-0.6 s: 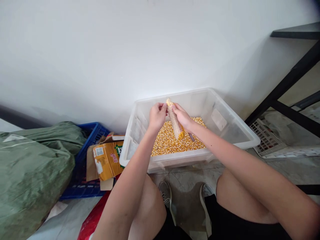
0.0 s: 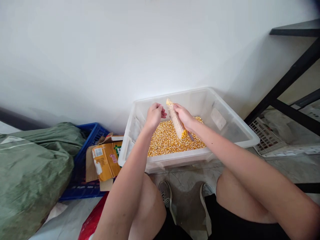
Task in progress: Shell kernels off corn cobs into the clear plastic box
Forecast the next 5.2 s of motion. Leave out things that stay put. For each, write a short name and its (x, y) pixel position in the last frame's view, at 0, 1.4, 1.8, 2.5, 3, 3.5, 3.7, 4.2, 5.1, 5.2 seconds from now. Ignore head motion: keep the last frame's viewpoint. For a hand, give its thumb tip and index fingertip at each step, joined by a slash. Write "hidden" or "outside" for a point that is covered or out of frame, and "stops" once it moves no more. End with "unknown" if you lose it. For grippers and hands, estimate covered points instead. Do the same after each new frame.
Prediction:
partly shelled corn cob: (176, 120) (184, 113) (183, 112) (183, 114) (190, 110) (187, 112) (189, 112) (188, 111) (176, 118) (176, 119)
left hand: (162, 107)/(163, 109) (182, 112)/(185, 123) (188, 113)/(182, 126) (183, 111)/(180, 127) (185, 113)/(188, 119) (183, 110)/(186, 119) (185, 112)/(188, 118) (184, 109)/(183, 123) (174, 104)/(172, 114) (172, 102)/(171, 113)
right hand: (173, 106)/(169, 108) (189, 100)/(184, 106) (187, 103)/(182, 107) (187, 101)/(182, 107) (198, 101)/(190, 104) (195, 102)/(188, 106) (196, 104)/(189, 105) (197, 103)/(189, 107) (171, 100)/(169, 113) (170, 100)/(166, 116)

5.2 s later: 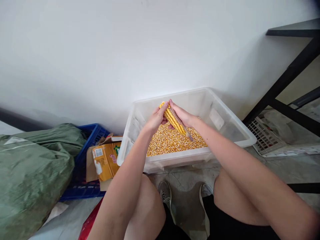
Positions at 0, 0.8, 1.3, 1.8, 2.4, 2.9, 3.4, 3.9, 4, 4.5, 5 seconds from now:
partly shelled corn cob: (173, 119) (176, 121) (180, 119) (180, 118) (178, 120) stops
left hand: (169, 102)/(168, 114) (157, 100)/(163, 111) (156, 102)/(164, 111) (160, 102)/(166, 112) (163, 102)/(167, 111) (164, 102)/(167, 111) stops
right hand: (167, 101)/(164, 116) (168, 107)/(164, 112) (175, 102)/(172, 110) (176, 100)/(173, 110) (173, 103)/(168, 113) (173, 104)/(167, 112) (171, 103)/(167, 113) (173, 104)/(169, 113) (172, 103)/(169, 114) (172, 104)/(168, 115) (173, 102)/(167, 115)

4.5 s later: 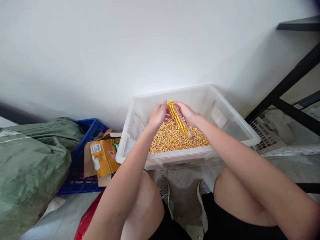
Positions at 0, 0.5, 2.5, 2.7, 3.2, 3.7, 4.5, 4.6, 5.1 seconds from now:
partly shelled corn cob: (179, 119) (180, 120) (171, 117) (167, 112) (161, 113) (162, 115) (162, 117) stops
left hand: (168, 98)/(170, 109) (168, 98)/(170, 110) (167, 104)/(162, 98) (162, 102)/(155, 96) (158, 99)/(153, 97) (162, 102)/(152, 97) (163, 104)/(156, 100) (163, 105)/(158, 101) (164, 106)/(160, 104)
right hand: (174, 100)/(169, 111) (175, 98)/(168, 111) (174, 108)/(171, 109) (179, 105)/(177, 108) (162, 110)/(160, 117) (161, 112)/(159, 119) (161, 114)/(159, 122) (162, 116)/(159, 123) (160, 119)/(161, 124)

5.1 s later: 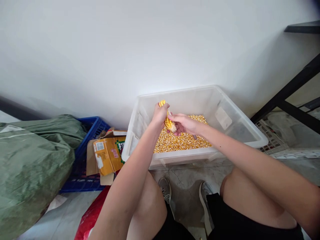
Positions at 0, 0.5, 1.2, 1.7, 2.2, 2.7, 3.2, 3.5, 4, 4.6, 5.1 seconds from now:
partly shelled corn cob: (168, 117) (169, 119) (165, 115) (164, 113) (164, 112) (164, 113) (164, 112) (164, 112) (165, 113) (164, 111) (164, 109)
left hand: (170, 105)/(165, 103) (170, 108)/(167, 107) (162, 105)/(157, 104) (161, 103)/(154, 102) (164, 101)/(154, 97) (164, 101)/(154, 97) (165, 100)/(155, 95) (162, 99)/(154, 96) (164, 100)/(156, 96) (162, 97)/(150, 94) (169, 98)/(153, 89)
right hand: (166, 117)/(167, 123) (168, 117)/(166, 125) (169, 112)/(170, 124) (177, 110)/(175, 114) (168, 114)/(170, 123) (171, 121)/(172, 118) (172, 118)/(173, 121) (172, 113)/(171, 117) (171, 116)/(173, 118) (175, 121)/(176, 125) (186, 108)/(188, 115)

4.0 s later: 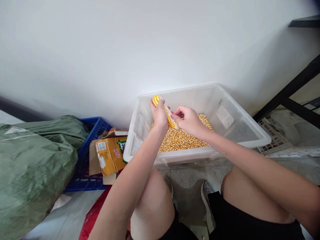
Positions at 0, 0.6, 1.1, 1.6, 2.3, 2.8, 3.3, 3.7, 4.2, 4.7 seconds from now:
partly shelled corn cob: (166, 113) (164, 111) (165, 109) (168, 109) (178, 110) (177, 118) (174, 120) (174, 120) (178, 118) (170, 121)
left hand: (164, 100)/(156, 96) (162, 97)/(150, 94) (170, 98)/(154, 89) (168, 93)/(171, 95) (182, 104)/(177, 100) (179, 96)/(174, 104) (162, 97)/(169, 101) (166, 96)/(172, 103) (165, 100)/(168, 103) unknown
right hand: (171, 116)/(173, 118) (176, 121)/(177, 125) (187, 108)/(189, 115) (176, 122)/(175, 126) (180, 118)/(182, 114) (175, 129)/(172, 125) (172, 128)/(172, 125) (172, 129)/(176, 126) (175, 124)/(179, 119) (170, 132)/(174, 124)

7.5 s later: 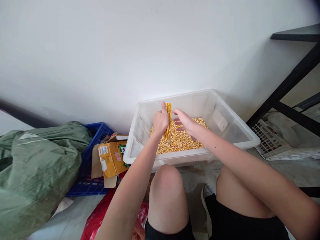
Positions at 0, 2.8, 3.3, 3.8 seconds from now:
partly shelled corn cob: (167, 121) (181, 118) (182, 119) (184, 117)
left hand: (164, 103)/(170, 117) (181, 108)/(178, 124) (182, 109)/(179, 124) (183, 109)/(182, 124)
right hand: (172, 112)/(171, 114) (185, 98)/(184, 102) (185, 97)/(184, 101) (191, 97)/(189, 100)

